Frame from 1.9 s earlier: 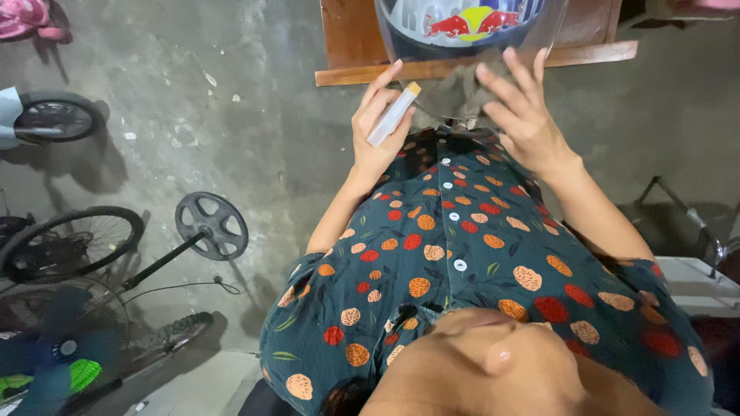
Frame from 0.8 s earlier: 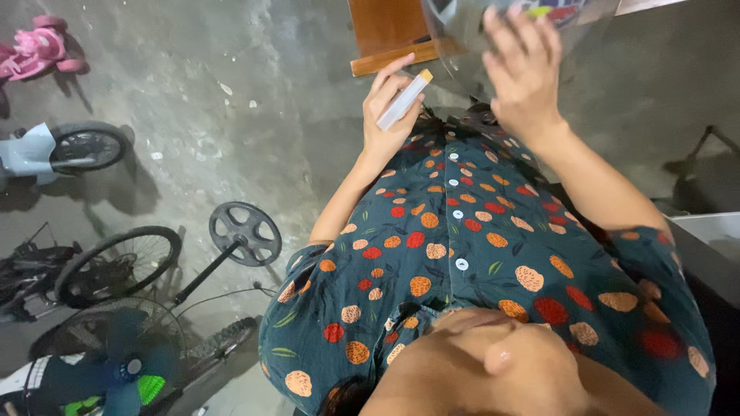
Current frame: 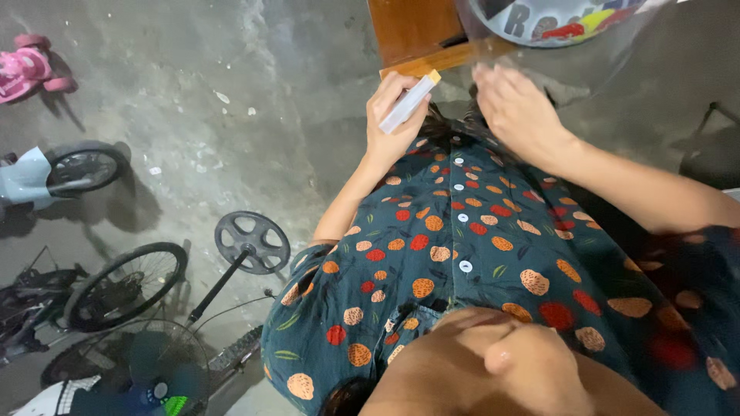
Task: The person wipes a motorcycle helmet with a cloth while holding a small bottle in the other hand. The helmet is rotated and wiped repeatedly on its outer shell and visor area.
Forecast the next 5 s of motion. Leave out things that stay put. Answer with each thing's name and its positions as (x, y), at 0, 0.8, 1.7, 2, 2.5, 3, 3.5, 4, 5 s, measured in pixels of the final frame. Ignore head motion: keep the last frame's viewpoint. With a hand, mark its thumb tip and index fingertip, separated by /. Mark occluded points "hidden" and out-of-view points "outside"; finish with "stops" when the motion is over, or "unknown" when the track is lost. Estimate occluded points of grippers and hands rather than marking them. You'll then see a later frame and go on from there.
gray cloth: (491, 58) (496, 77) (479, 40) (513, 106) (511, 55) outside outside outside (524, 32)
small translucent bottle with orange cap: (409, 102) (410, 107) (429, 102) (423, 96) (460, 93) (489, 90) (493, 81) (483, 82) (479, 84)
left hand: (425, 95)/(418, 87) (429, 110)/(417, 90) (448, 108)/(436, 86) (442, 97)/(428, 78) (477, 90)/(463, 74) (502, 83)/(488, 71) (506, 72)/(492, 62) (499, 71)/(487, 63) (497, 74)/(485, 64)
right hand: (492, 109)/(482, 82) (501, 127)/(486, 100) (529, 88)/(501, 63) (519, 133)/(501, 123) (528, 89)/(505, 78) (542, 42)/(535, 4) (568, 13)/outside (579, 7)/outside (542, 45)/(531, 9)

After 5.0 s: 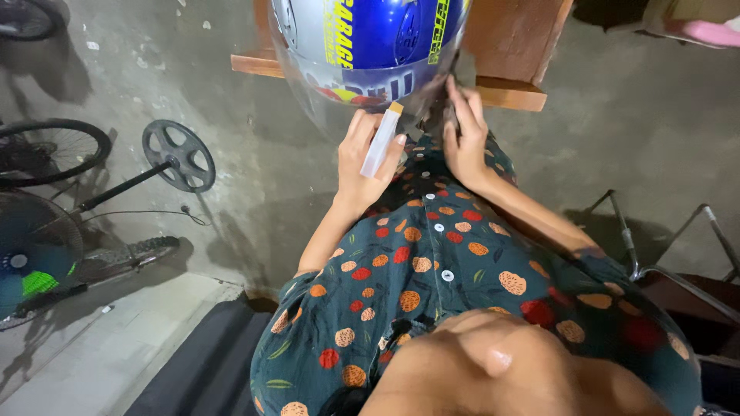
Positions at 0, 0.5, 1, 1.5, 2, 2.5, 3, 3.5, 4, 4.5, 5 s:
gray cloth: (449, 95) (460, 75) (416, 10) (380, 17) outside outside outside outside outside outside outside
small translucent bottle with orange cap: (382, 140) (387, 138) (358, 140) (247, 111) (113, 14) outside outside outside outside outside outside
left hand: (401, 137)/(392, 122) (405, 136)/(396, 119) (376, 135)/(366, 122) (266, 103)/(253, 88) (139, 16)/outside outside outside outside outside outside outside
right hand: (460, 113)/(460, 76) (456, 112)/(461, 66) (433, 72)/(420, 31) (408, 74)/(391, 28) (301, 5)/outside outside outside outside outside outside outside

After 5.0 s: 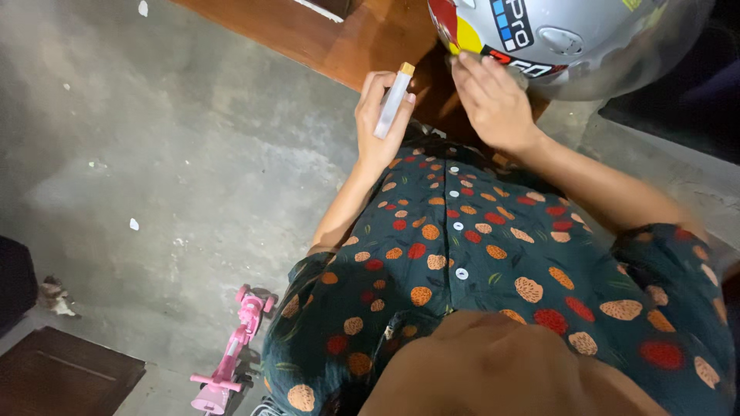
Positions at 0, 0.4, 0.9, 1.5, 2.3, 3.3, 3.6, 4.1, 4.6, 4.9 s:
gray cloth: (462, 62) (446, 19) (466, 27) (522, 73) (484, 80) (496, 85) (545, 114) (515, 116) (545, 63) (609, 76)
small translucent bottle with orange cap: (394, 101) (392, 100) (393, 101) (394, 100) (414, 115) (460, 150) (442, 145) (432, 137) (492, 126) (545, 118)
left hand: (410, 95)/(401, 84) (406, 93)/(399, 83) (408, 94)/(396, 82) (406, 95)/(395, 81) (427, 110)/(419, 97) (475, 145)/(465, 133) (458, 141)/(449, 128) (449, 133)/(440, 119) (508, 117)/(496, 108) (556, 107)/(544, 101)
right hand: (465, 93)/(454, 64) (467, 59)/(458, 20) (481, 90)/(466, 59) (485, 100)/(474, 74) (499, 119)/(477, 105) (526, 105)/(510, 91) (545, 135)/(529, 132) (530, 128)/(524, 126) (569, 73)/(540, 54) (636, 83)/(609, 77)

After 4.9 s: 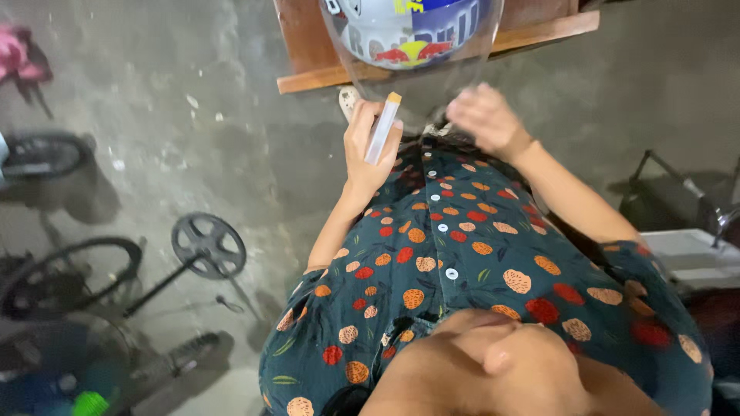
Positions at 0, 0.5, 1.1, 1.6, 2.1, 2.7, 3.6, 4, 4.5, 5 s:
blue and silver motorcycle helmet: (414, 28) (414, 28) (414, 28) (414, 28) (414, 28) (438, 20) (427, 17) (465, 15) (515, 22) (517, 21)
gray cloth: (453, 110) (465, 102) (481, 78) (463, 66) (462, 43) (508, 65) (434, 135) (563, 2) (562, 0) (542, 33)
small translucent bottle with orange cap: (383, 128) (398, 127) (387, 126) (387, 127) (395, 124) (400, 118) (329, 100) (403, 138) (470, 132) (444, 102)
left hand: (396, 122)/(387, 112) (410, 121)/(402, 108) (399, 122)/(362, 72) (399, 123)/(362, 73) (407, 122)/(370, 70) (413, 120)/(377, 60) (336, 110)/(319, 37) (412, 143)/(399, 73) (475, 135)/(453, 69) (449, 104)/(434, 40)
right hand: (468, 125)/(452, 111) (465, 107)/(451, 96) (476, 78)/(487, 48) (461, 72)/(467, 45) (466, 66)/(455, 38) (503, 67)/(519, 19) (436, 138)/(431, 107) (552, 12)/outside (550, 11)/outside (530, 38)/outside

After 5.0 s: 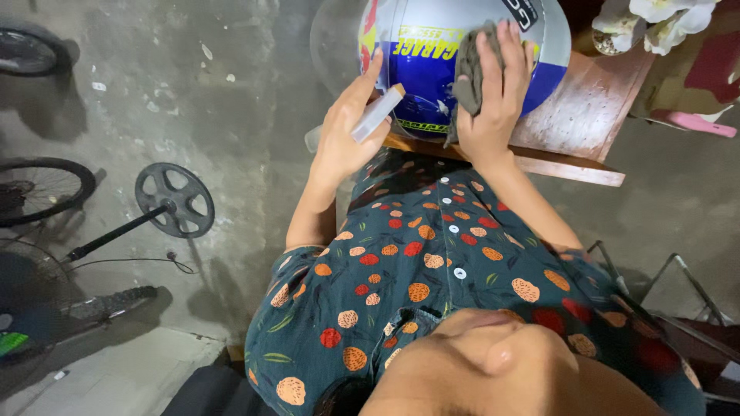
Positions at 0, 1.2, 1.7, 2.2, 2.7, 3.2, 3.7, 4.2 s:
blue and silver motorcycle helmet: (460, 60) (432, 53) (429, 62) (428, 64) (426, 51) (428, 51) (433, 55) (446, 58)
gray cloth: (472, 75) (409, 68) (418, 47) (451, 60) (409, 102) (380, 63) (403, 28) (424, 48)
small translucent bottle with orange cap: (378, 113) (368, 120) (366, 122) (350, 119) (348, 117) (352, 119) (356, 124) (357, 126)
left hand: (383, 116)/(377, 53) (372, 129)/(368, 61) (370, 131)/(370, 65) (354, 126)/(355, 64) (353, 125)/(349, 62) (355, 128)/(356, 72) (360, 135)/(361, 71) (360, 135)/(366, 75)
right hand: (463, 77)/(479, 39) (420, 74)/(398, 31) (433, 62)/(414, 19) (459, 74)/(437, 42) (425, 126)/(396, 117) (389, 95)/(374, 77) (417, 41)/(393, 13) (431, 58)/(409, 39)

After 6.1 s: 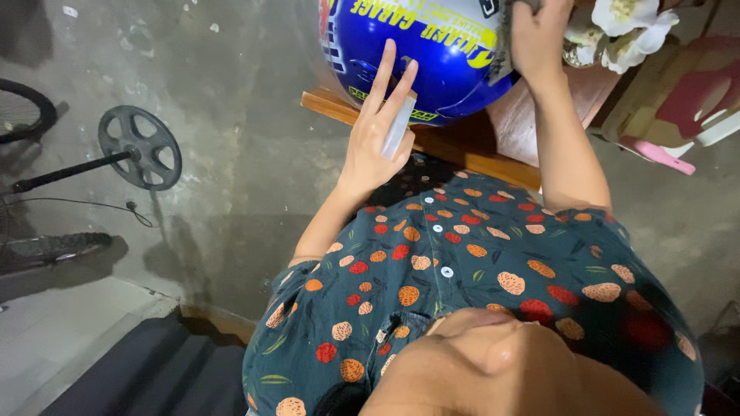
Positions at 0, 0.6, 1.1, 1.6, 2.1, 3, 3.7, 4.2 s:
blue and silver motorcycle helmet: (422, 44) (411, 46) (353, 56) (316, 67) (322, 60) (318, 46) (317, 69) (320, 84)
gray cloth: (506, 44) (493, 68) (423, 72) (420, 106) (427, 91) (413, 73) (424, 62) (437, 78)
small translucent bottle with orange cap: (399, 125) (359, 125) (336, 151) (317, 162) (319, 147) (316, 128) (314, 137) (316, 144)
left hand: (398, 129)/(415, 67) (360, 131)/(390, 76) (342, 156)/(356, 100) (321, 165)/(331, 105) (321, 147)/(330, 89) (319, 126)/(328, 69) (317, 137)/(326, 83) (321, 144)/(330, 96)
right hand: (527, 8)/outside (500, 82)/(519, 25) (436, 94)/(426, 51) (414, 128)/(435, 97) (427, 89)/(436, 54) (413, 102)/(421, 66) (418, 71)/(424, 40) (434, 84)/(444, 56)

